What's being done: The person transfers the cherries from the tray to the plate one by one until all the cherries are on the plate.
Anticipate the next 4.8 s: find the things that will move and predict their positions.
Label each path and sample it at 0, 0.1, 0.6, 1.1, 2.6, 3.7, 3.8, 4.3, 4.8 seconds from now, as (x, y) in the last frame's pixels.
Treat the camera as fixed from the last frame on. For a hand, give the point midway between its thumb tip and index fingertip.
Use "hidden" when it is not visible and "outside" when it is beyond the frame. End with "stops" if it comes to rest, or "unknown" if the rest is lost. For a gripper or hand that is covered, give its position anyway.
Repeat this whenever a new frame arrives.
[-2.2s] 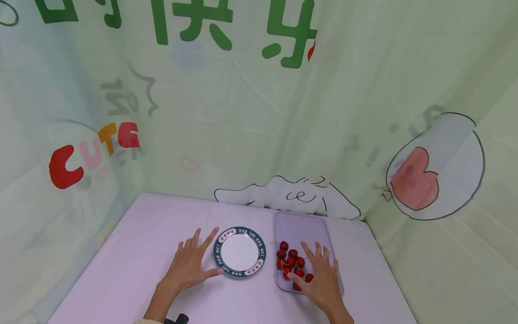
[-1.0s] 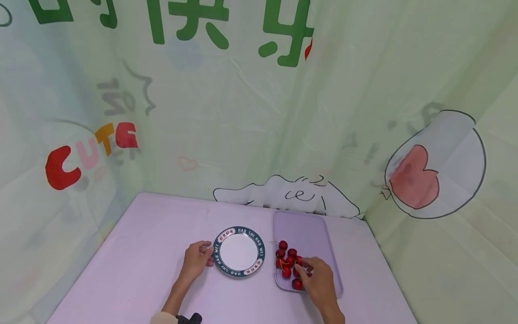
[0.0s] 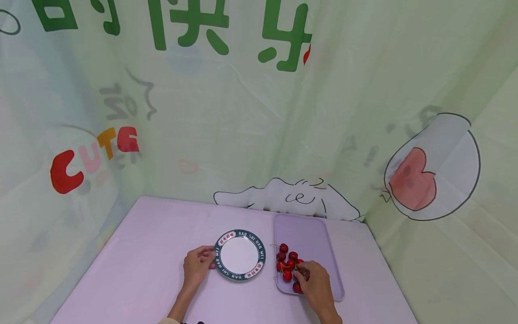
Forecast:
right hand: (307, 269) (307, 270) (314, 263) (319, 260) (330, 262) (328, 260) (328, 260) (324, 259) (321, 258)

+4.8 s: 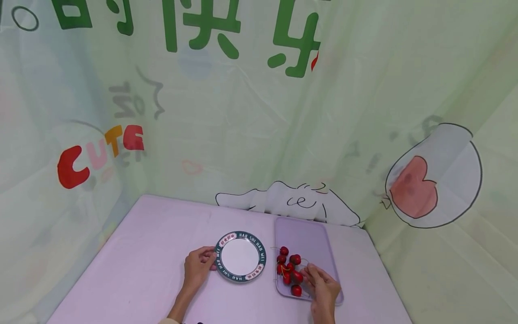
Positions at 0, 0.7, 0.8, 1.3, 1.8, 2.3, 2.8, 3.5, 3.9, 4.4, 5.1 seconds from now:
dark red cherry pair: (297, 268) (289, 268) (287, 269) (282, 267) (273, 264) (266, 263) (258, 263) (249, 264) (244, 263) stops
right hand: (322, 262) (312, 261) (311, 261) (306, 259) (297, 256) (289, 255) (283, 255) (274, 255) (269, 255) (267, 254) (266, 259)

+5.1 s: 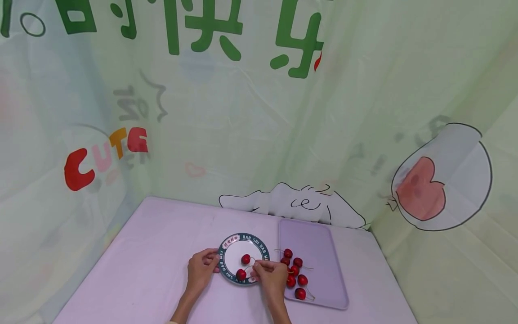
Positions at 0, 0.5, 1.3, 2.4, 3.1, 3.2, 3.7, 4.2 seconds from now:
right hand: (269, 261) (269, 262) (269, 265) (287, 260) (293, 263) stops

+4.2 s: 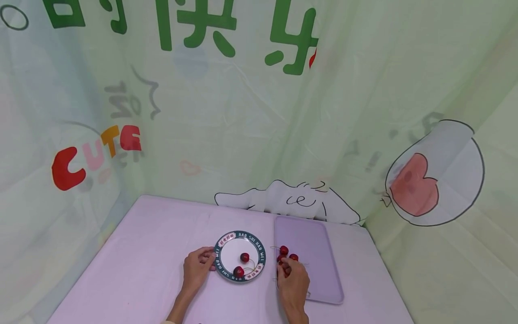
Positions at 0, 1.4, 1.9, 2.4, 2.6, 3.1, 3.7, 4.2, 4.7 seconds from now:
right hand: (292, 262) (316, 267) (317, 269) (318, 270) (318, 270) (319, 269) (316, 267) (310, 266) (305, 265)

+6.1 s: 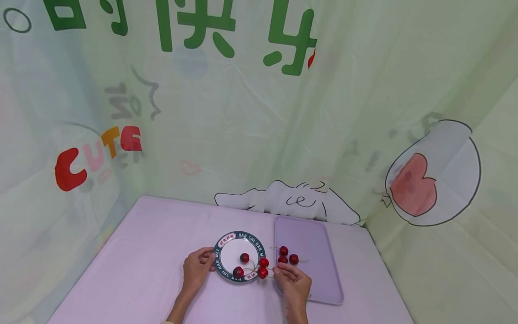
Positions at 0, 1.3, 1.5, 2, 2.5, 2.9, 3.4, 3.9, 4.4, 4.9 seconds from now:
bright red cherry pair with green stem: (263, 268) (256, 265) (255, 265) (252, 263) (248, 262) (246, 262) (243, 261) (240, 260) (235, 260) (233, 262)
right hand: (288, 265) (281, 263) (280, 263) (277, 261) (274, 259) (271, 259) (268, 259) (265, 257) (260, 256) (257, 258)

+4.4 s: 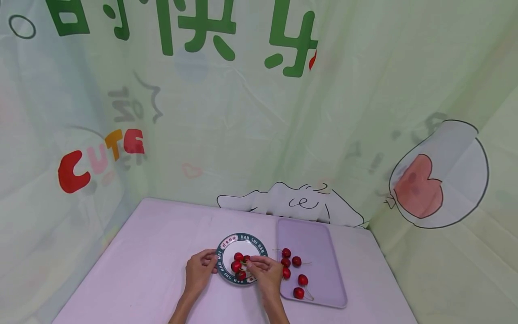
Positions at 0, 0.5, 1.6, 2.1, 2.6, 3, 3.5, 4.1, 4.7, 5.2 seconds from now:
right hand: (262, 258) (259, 260) (257, 263) (268, 260) (290, 258) (302, 259) (314, 260) (323, 266) (324, 277) (325, 287)

